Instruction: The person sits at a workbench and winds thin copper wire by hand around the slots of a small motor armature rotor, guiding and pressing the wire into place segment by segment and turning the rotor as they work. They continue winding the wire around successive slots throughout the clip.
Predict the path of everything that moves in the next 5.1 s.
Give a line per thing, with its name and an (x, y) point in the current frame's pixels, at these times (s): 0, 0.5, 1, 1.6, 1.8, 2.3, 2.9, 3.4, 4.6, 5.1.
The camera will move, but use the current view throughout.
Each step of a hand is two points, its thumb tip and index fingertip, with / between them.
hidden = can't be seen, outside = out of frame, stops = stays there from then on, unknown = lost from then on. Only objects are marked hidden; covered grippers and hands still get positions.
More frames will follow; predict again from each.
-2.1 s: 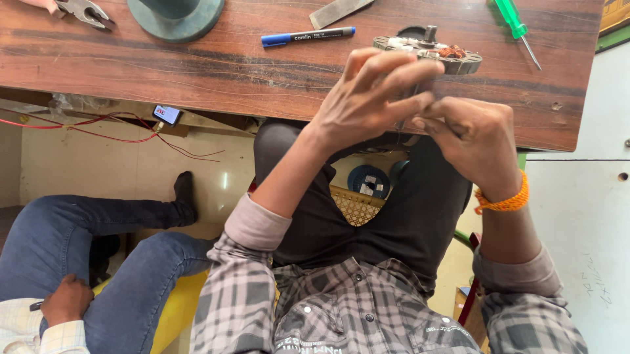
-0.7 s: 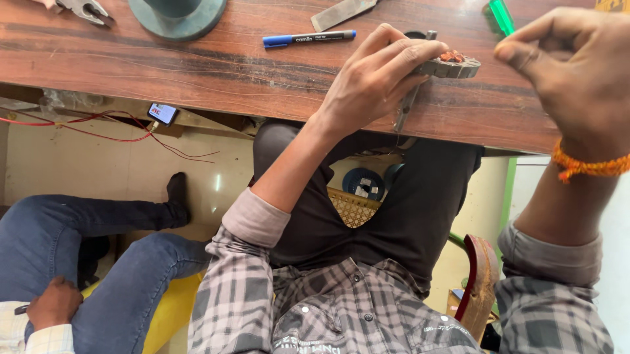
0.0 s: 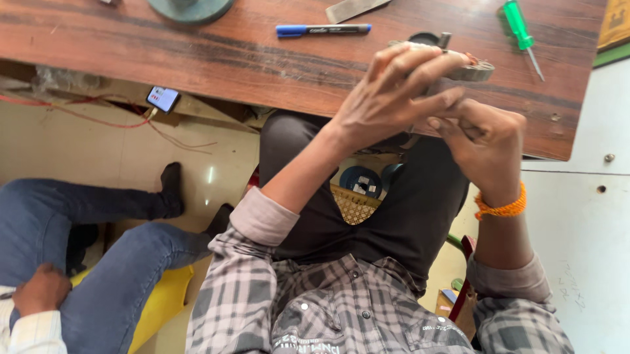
thin copper wire: (429, 118) (454, 98) (446, 42) (469, 37) (503, 36) (491, 75) (495, 58) (459, 84) (396, 133) hidden
left hand: (435, 114)/(452, 95) (433, 106)/(428, 95) (426, 88)/(425, 85) (423, 88)/(422, 70) (434, 82)/(469, 38) (425, 84)/(451, 41) (419, 85)/(450, 42) (409, 88)/(438, 55) (419, 85)/(440, 51) (441, 74)/(456, 46)
right hand: (436, 119)/(442, 113) (474, 98)/(479, 90) (457, 31)/(459, 29) (498, 17)/(507, 17) (528, 23)/(531, 18) (504, 75)/(511, 70) (508, 56)/(512, 57) (475, 92)/(479, 87) (397, 133)/(403, 138) (369, 115)/(377, 107)

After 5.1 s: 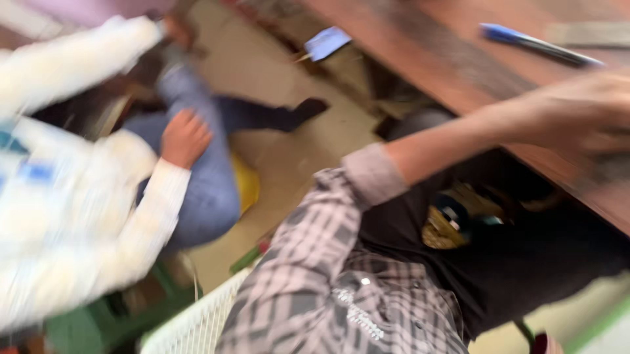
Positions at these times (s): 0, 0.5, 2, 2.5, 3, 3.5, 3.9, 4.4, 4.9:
slotted metal motor armature rotor: hidden hidden outside outside outside outside outside outside (619, 118)
thin copper wire: hidden hidden hidden hidden (605, 183) (582, 170) (551, 178) (538, 174) (560, 174)
right hand: (515, 152)/(530, 148) (489, 109)/(502, 105) outside (594, 198)/(601, 192) (609, 185)/(615, 191) (587, 171)/(617, 185) (559, 179)/(584, 181) (545, 174)/(569, 163) (566, 182)/(571, 161)

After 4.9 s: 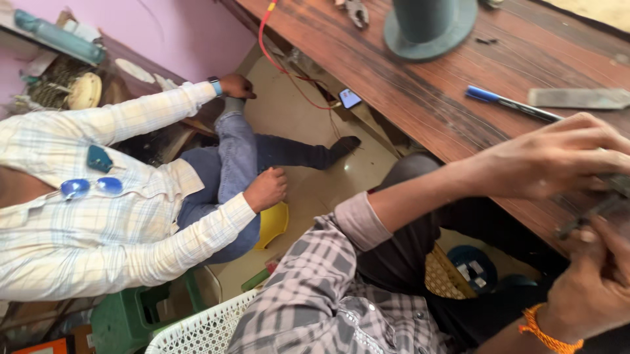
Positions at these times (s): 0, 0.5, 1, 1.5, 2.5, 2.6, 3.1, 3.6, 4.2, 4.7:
slotted metal motor armature rotor: (615, 179) outside outside outside outside outside outside outside outside outside
thin copper wire: (567, 234) (593, 237) (581, 239) (568, 236) (615, 238) outside outside outside outside (568, 221)
left hand: (621, 200)/outside (555, 233)/(608, 230) (546, 222)/(604, 227) (545, 223)/(594, 217) (585, 215)/(586, 205) (596, 219)/(589, 205) (612, 214)/(604, 208) (620, 202)/(616, 194) (609, 204)/outside (591, 201)/outside
right hand: (588, 247)/(589, 224) (584, 258)/(587, 231) (583, 249)/(582, 236) (572, 248)/(577, 231) (625, 255)/outside outside outside outside outside (576, 229)/(576, 221)

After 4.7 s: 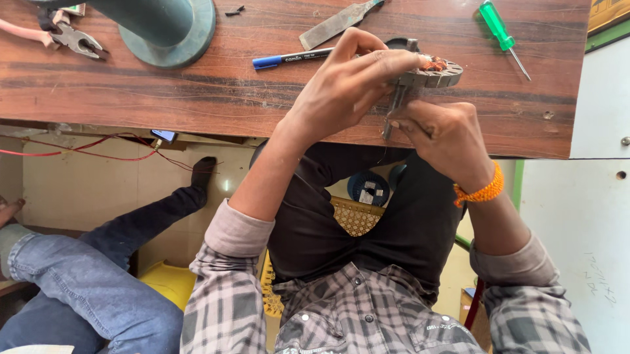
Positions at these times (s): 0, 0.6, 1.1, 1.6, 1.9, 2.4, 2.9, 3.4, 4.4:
slotted metal motor armature rotor: (418, 71) (409, 66) (408, 62) (411, 69) (419, 73) (420, 70) (402, 67) (402, 67) (418, 66)
thin copper wire: (392, 118) (414, 105) (423, 44) (462, 43) (480, 64) (406, 117) (394, 155) (409, 88) (477, 61)
left hand: (394, 96)/(419, 64) (399, 114)/(398, 104) (401, 92)/(402, 93) (395, 96)/(389, 86) (400, 89)/(431, 48) (399, 95)/(416, 59) (392, 117)/(403, 105) (399, 106)/(396, 98) (404, 100)/(415, 79)
right hand: (400, 120)/(396, 115) (424, 101)/(428, 93) (437, 32)/(430, 34) (482, 34)/(485, 41) (514, 55)/(510, 65) (416, 122)/(419, 117) (413, 143)/(418, 147) (438, 21)/(440, 37) (535, 6)/(529, 25)

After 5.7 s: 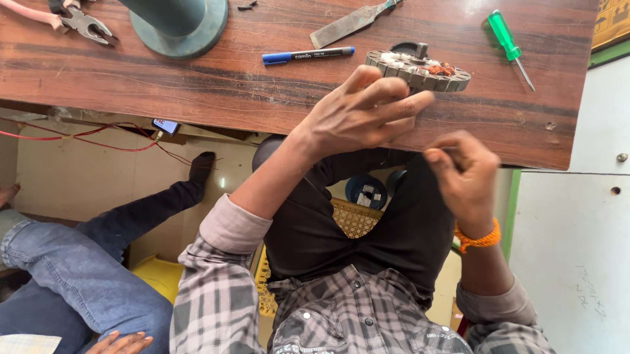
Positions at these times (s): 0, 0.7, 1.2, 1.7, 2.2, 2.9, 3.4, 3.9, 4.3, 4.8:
thin copper wire: (423, 149) (417, 58) (450, 42) (459, 85) (446, 94) (419, 126) (417, 84) (446, 45) (477, 65) (421, 113)
left hand: (397, 125)/(404, 115) (406, 102)/(396, 98) (414, 104)/(416, 90) (416, 93)/(435, 58) (420, 93)/(440, 53) (399, 119)/(409, 109) (410, 110)/(400, 105) (413, 99)/(410, 92) (420, 93)/(441, 56) (416, 97)/(438, 63)
right hand: (425, 148)/(431, 150) (424, 49)/(426, 47) (460, 26)/(461, 19) (471, 84)/(477, 79) (456, 99)/(461, 92) (425, 127)/(423, 124) (430, 72)/(434, 70) (457, 33)/(459, 29) (493, 60)/(498, 57) (425, 117)/(429, 112)

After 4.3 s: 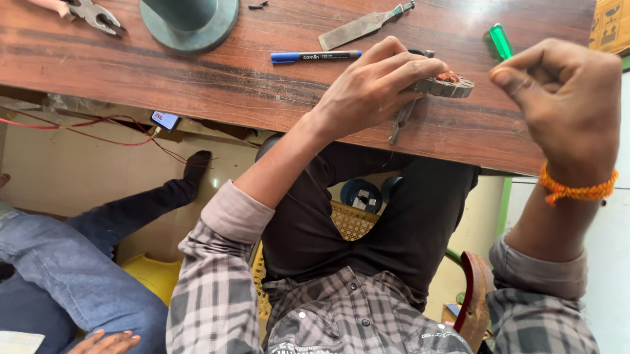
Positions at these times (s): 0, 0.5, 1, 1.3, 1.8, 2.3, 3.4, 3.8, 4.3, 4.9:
slotted metal motor armature rotor: (431, 81) (432, 82) (429, 83) (427, 80) (422, 76) (420, 76) (431, 83) (431, 84) (421, 78) (418, 77)
thin copper wire: (478, 75) (423, 119) (412, 122) (412, 130) (427, 113) (430, 63) (422, 122) (408, 121) (430, 129) (424, 64)
left hand: (422, 99)/(445, 64) (418, 103)/(441, 71) (401, 112)/(441, 98) (405, 120)/(415, 112) (404, 120)/(407, 113) (409, 101)/(409, 97) (416, 101)/(438, 52) (399, 104)/(433, 77) (399, 120)/(404, 115) (410, 105)/(396, 108)
right hand: (494, 70)/(499, 68) (426, 123)/(430, 118) (415, 120)/(416, 114) (420, 131)/(416, 125) (439, 114)/(442, 111) (441, 55)/(439, 49) (425, 128)/(426, 122) (411, 121)/(412, 117) (443, 134)/(445, 127) (429, 58)/(432, 52)

